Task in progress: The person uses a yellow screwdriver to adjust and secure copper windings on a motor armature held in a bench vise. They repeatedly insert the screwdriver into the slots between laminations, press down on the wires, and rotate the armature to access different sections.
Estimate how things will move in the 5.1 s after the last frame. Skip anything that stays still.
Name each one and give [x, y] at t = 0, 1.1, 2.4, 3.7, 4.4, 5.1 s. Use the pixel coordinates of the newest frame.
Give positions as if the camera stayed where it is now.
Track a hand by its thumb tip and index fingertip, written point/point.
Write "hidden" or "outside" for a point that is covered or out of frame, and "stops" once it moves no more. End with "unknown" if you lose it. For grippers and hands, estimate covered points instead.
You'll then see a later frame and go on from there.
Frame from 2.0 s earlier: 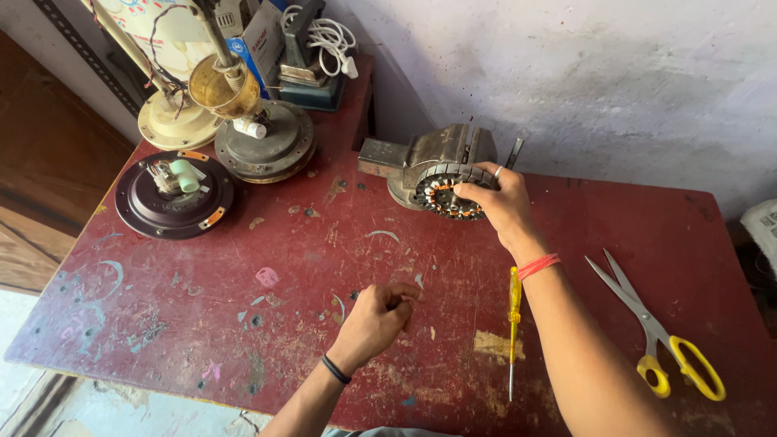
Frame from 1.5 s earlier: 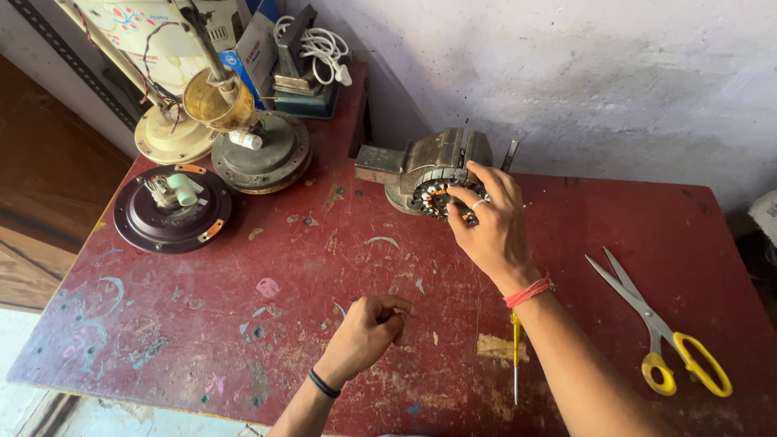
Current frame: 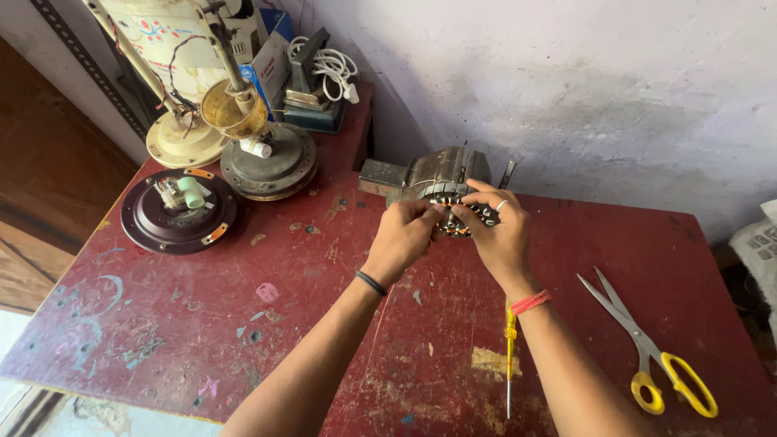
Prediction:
left hand: [438, 207]/[443, 224] [440, 232]/[442, 248] [431, 270]/[429, 291] [411, 310]/[428, 324] [400, 320]/[422, 329] [430, 226]/[434, 252]
right hand: [456, 208]/[466, 197] [452, 216]/[463, 183] [458, 211]/[456, 190] [462, 206]/[460, 190] [448, 221]/[452, 206] [461, 209]/[463, 207]

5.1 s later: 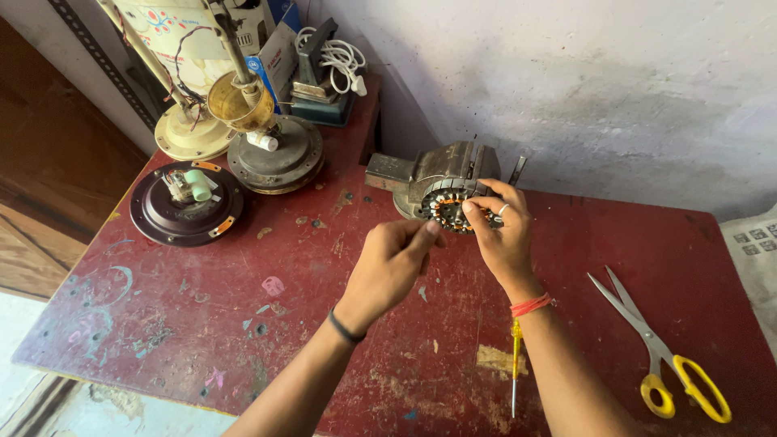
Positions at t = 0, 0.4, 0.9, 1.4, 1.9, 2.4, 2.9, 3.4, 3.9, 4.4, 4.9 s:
thin copper wire: hidden [394, 309] [395, 309] [395, 310] [393, 315] [449, 233] hidden hidden hidden hidden hidden
left hand: [434, 222]/[439, 248] [443, 205]/[453, 227] [449, 206]/[456, 233] [457, 189]/[463, 224] [453, 202]/[457, 232] [451, 236]/[446, 268] [438, 239]/[434, 273] [435, 245]/[431, 279] [437, 253]/[436, 288] [436, 260]/[433, 294] [441, 271]/[431, 310]
right hand: [468, 204]/[469, 202] [469, 200]/[484, 191] [468, 197]/[474, 180] [474, 189]/[476, 179] [470, 199]/[472, 178] [466, 203]/[466, 183] [460, 202]/[460, 184] [459, 206]/[459, 185] [462, 212]/[464, 189] stops

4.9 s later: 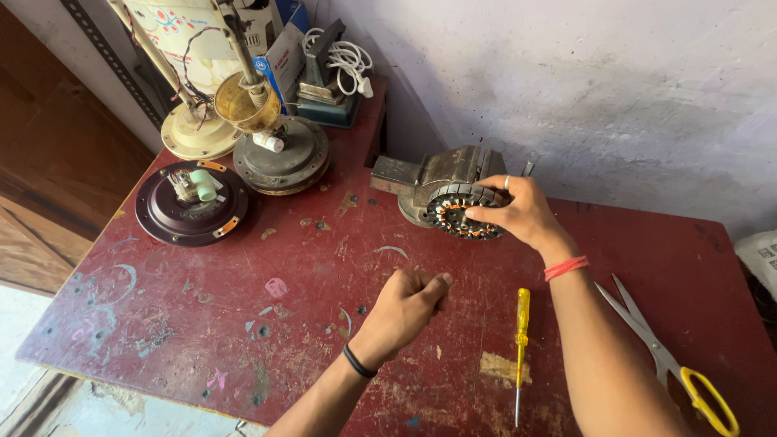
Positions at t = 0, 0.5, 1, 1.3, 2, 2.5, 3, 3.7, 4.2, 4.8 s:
thin copper wire: hidden hidden hidden hidden hidden hidden [401, 324] [440, 238] [439, 251] hidden
left hand: [446, 275]/[435, 315] [438, 302]/[422, 337] [439, 334]/[412, 367] [439, 349]/[414, 382] [451, 320]/[448, 358] [444, 193]/[452, 217] [451, 206]/[459, 232] [433, 245]/[438, 275] [436, 260]/[440, 292] [429, 270]/[434, 299]
right hand: [471, 214]/[472, 192] [474, 209]/[474, 196] [477, 208]/[477, 196] [480, 213]/[498, 191] [468, 216]/[472, 210] [473, 206]/[491, 197] [478, 203]/[485, 179] [471, 209]/[468, 186] stops

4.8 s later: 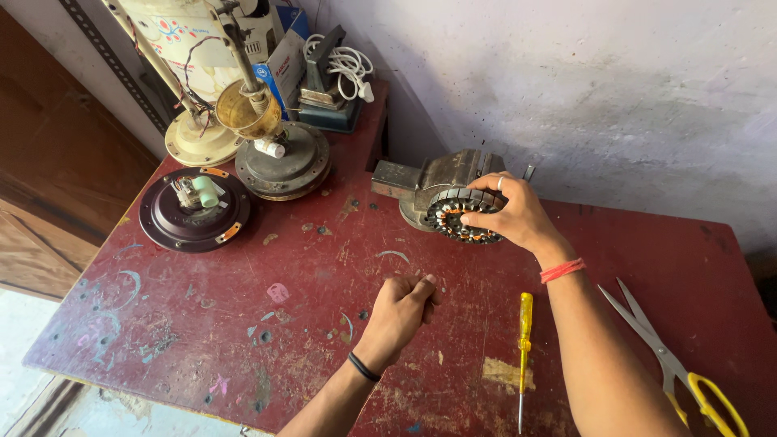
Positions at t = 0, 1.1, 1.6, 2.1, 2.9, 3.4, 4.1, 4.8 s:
thin copper wire: hidden hidden hidden hidden hidden [447, 251] [461, 225] [403, 297]
left hand: [430, 276]/[436, 306] [413, 318]/[437, 304] [406, 334]/[429, 341] [355, 431]/[389, 432] [450, 419]/[456, 325] [455, 215]/[466, 223] [463, 238]/[463, 237] [469, 179]/[460, 179]
right hand: [466, 220]/[471, 194] [467, 221]/[471, 199] [467, 219]/[475, 199] [474, 221]/[486, 193] [468, 224]/[473, 216] [436, 278]/[436, 269] [463, 220]/[462, 209] [472, 213]/[477, 191]

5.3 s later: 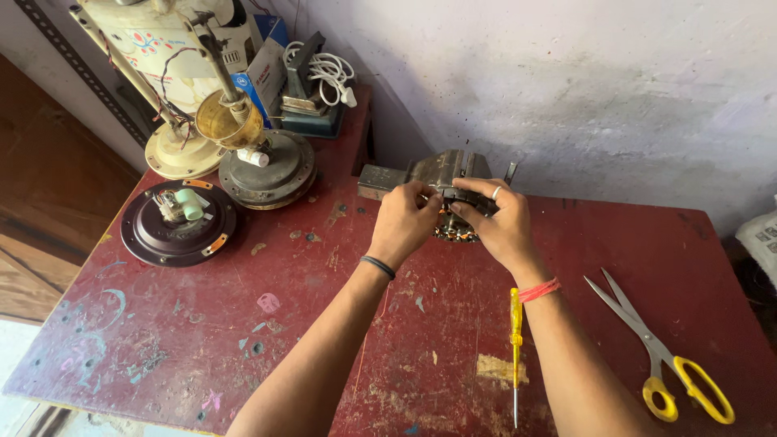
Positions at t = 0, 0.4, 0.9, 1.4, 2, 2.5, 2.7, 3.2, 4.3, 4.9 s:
thin copper wire: [385, 303] hidden hidden hidden hidden hidden hidden hidden hidden [391, 324]
left hand: [437, 195]/[433, 197] [439, 194]/[437, 205] [439, 201]/[437, 214] [436, 219]/[441, 223] [437, 240]/[442, 235] [436, 238]/[442, 233] [438, 239]/[444, 233] [437, 261]/[449, 258] [437, 232]/[440, 255] [436, 217]/[443, 234]
right hand: [454, 207]/[457, 181] [454, 208]/[453, 187] [449, 213]/[446, 192] [450, 220]/[450, 193] [458, 214]/[454, 193] [459, 211]/[457, 197] [459, 212]/[458, 198] [460, 211]/[458, 198] [456, 213]/[457, 205] [455, 209]/[462, 185]

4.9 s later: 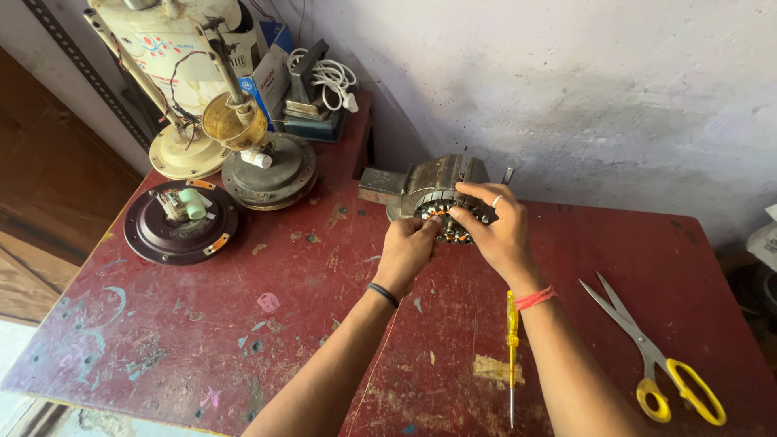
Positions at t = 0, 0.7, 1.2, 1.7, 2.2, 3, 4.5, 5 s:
yellow screwdriver: [512, 346] [512, 346] [512, 346] [512, 346] [512, 346] [512, 346] [504, 347] [561, 234]
thin copper wire: [391, 323] [385, 332] [425, 246] [418, 255] hidden hidden [429, 307] [429, 307]
left hand: [436, 218]/[442, 235] [432, 225]/[437, 246] [418, 254]/[423, 274] [409, 265]/[412, 285] [403, 280]/[409, 296] [407, 290]/[406, 313] [348, 231]/[346, 237] [355, 233]/[349, 241]
right hand: [454, 210]/[461, 187] [453, 205]/[462, 183] [452, 209]/[457, 191] [445, 212]/[448, 191] [444, 218]/[449, 195] [450, 212]/[451, 198] [499, 356]/[512, 353] [544, 262]/[559, 239]

